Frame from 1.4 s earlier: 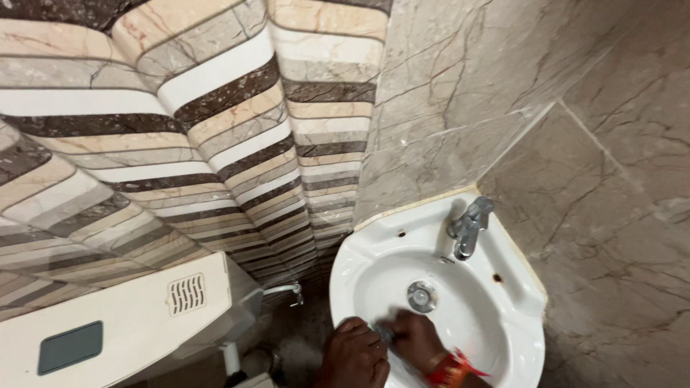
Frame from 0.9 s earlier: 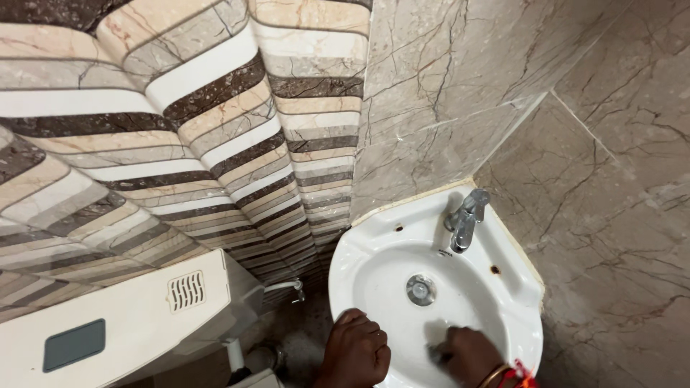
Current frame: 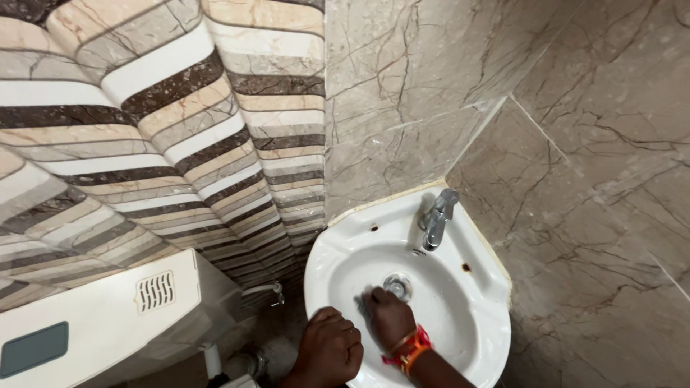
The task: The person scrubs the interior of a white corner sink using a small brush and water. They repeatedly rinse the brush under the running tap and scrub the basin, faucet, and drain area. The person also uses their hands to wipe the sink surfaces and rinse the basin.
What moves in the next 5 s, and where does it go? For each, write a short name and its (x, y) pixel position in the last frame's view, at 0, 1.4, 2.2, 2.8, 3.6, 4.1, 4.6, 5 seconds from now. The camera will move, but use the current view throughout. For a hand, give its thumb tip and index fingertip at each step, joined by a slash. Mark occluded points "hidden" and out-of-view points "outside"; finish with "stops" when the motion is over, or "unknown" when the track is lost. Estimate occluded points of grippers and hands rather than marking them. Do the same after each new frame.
small grey scrubber: (367, 302) (354, 310) (398, 278) (324, 266) (314, 236) (369, 360) (435, 344) (488, 331)
left hand: (356, 343)/(351, 348) (337, 310)/(326, 284) (346, 310)/(342, 280) (304, 278)/(302, 261) (297, 264)/(307, 250) (343, 333)/(338, 310) (333, 272)/(322, 251) (421, 380)/(411, 368)
right hand: (373, 312)/(371, 307) (361, 314)/(346, 301) (399, 285)/(401, 286) (339, 270)/(324, 259) (328, 246)/(315, 234) (369, 348)/(374, 344) (335, 273)/(330, 260) (493, 344)/(480, 325)

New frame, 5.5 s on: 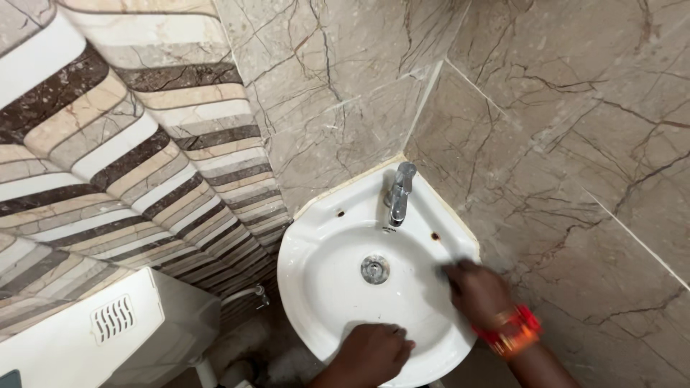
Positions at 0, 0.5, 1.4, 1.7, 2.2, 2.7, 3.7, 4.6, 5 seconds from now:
small grey scrubber: (445, 272) (446, 320) hidden hidden hidden (401, 160) (439, 214) (433, 233) hidden
left hand: (411, 345)/(397, 348) (389, 349)/(381, 348) (359, 216)/(373, 191) (389, 194)/(391, 183) (395, 173)/(399, 175) (398, 167)/(400, 172) (387, 180)/(396, 180) (337, 304)/(342, 293) (331, 304)/(337, 296)
right hand: (457, 285)/(443, 273) (456, 336)/(440, 314) (409, 186)/(408, 180) (406, 202)/(410, 180) (413, 199)/(409, 178) (402, 190)/(404, 175) (449, 242)/(447, 211) (442, 252)/(434, 238) (405, 219)/(406, 208)

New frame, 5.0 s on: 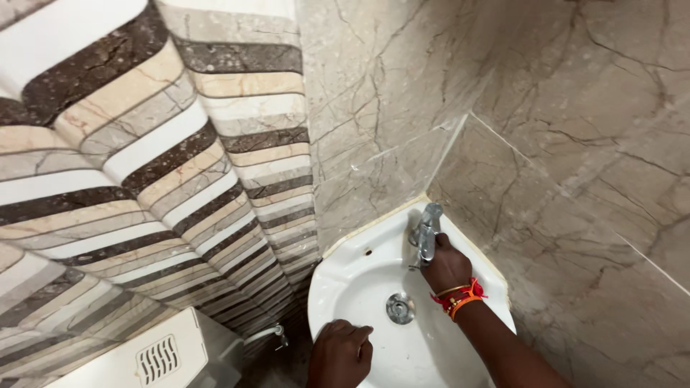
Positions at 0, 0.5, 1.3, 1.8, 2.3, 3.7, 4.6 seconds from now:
small grey scrubber: hidden hidden (379, 257) (365, 341) (434, 367) (408, 359) (434, 302)
left hand: (365, 340)/(370, 332) (367, 347)/(370, 337) (366, 349)/(369, 338) (344, 330)/(350, 300) (364, 332)/(375, 318) (404, 359)/(404, 347) (425, 303)/(432, 303)
right hand: (429, 254)/(429, 244) (426, 251)/(430, 244) (386, 268)/(386, 254) (378, 352)/(371, 349) (439, 376)/(437, 375) (406, 369)/(399, 362) (479, 331)/(474, 320)

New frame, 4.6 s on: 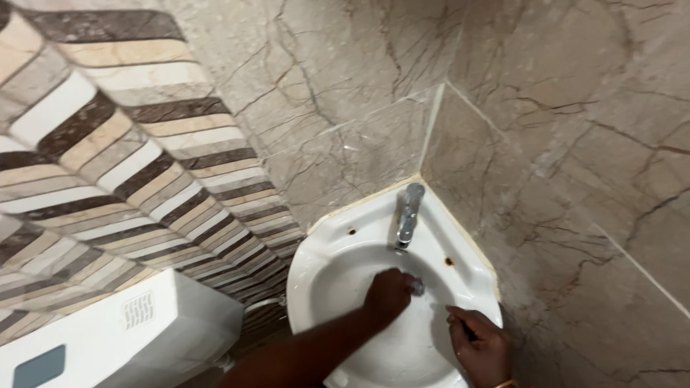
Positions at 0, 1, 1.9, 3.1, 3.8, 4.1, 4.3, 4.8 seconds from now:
small grey scrubber: (416, 287) (446, 351) hidden (383, 297) (356, 279) (344, 271) (350, 269) (367, 267)
left hand: (407, 287)/(415, 288) (451, 345)/(443, 352) (385, 337)/(387, 337) (379, 321)/(379, 319) (384, 331)/(387, 332) (348, 289)/(349, 290) (391, 320)/(393, 320) (345, 308)/(347, 309)

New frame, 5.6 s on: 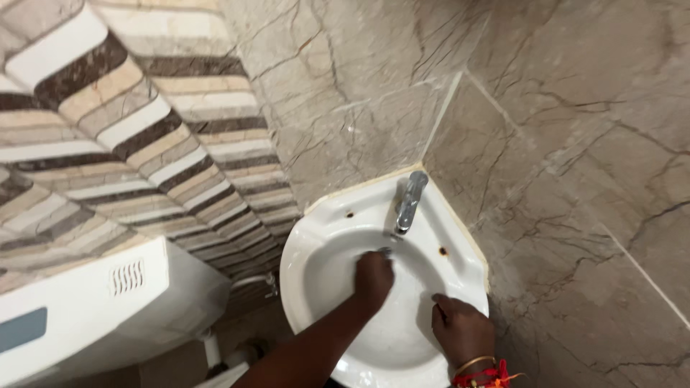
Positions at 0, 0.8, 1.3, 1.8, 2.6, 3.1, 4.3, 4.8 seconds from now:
small grey scrubber: (385, 254) (337, 229) (327, 243) (333, 238) (382, 218) (314, 273) (313, 286) (401, 280)
left hand: (390, 262)/(389, 255) (331, 244)/(329, 239) (314, 251)/(322, 246) (323, 245)/(330, 239) (374, 230)/(381, 221) (307, 275)/(314, 279) (308, 303)/(312, 289) (404, 289)/(398, 279)
right hand: (437, 307)/(435, 296) (439, 309)/(437, 299) (439, 314)/(437, 303) (437, 312)/(436, 303) (440, 314)/(439, 301) (440, 328)/(440, 315) (432, 322)/(431, 310) (434, 320)/(434, 309)

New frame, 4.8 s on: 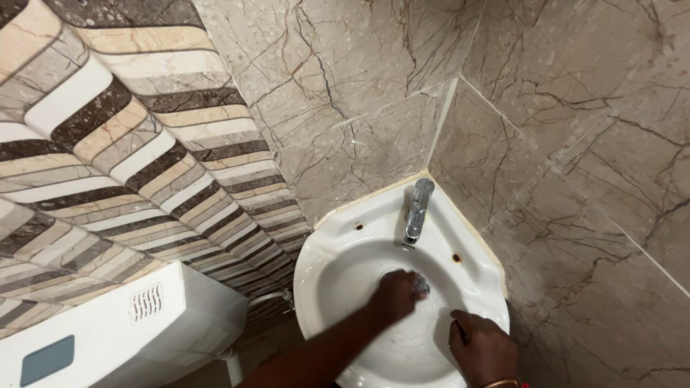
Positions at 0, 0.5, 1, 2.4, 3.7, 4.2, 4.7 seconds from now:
small grey scrubber: (419, 286) hidden hidden (367, 271) (389, 335) (415, 279) (349, 278)
left hand: (422, 294)/(416, 285) (373, 318)/(370, 312) (367, 311)/(365, 305) (374, 296)/(369, 295) (385, 342)/(385, 319) (416, 298)/(418, 285) (344, 297)/(345, 288)

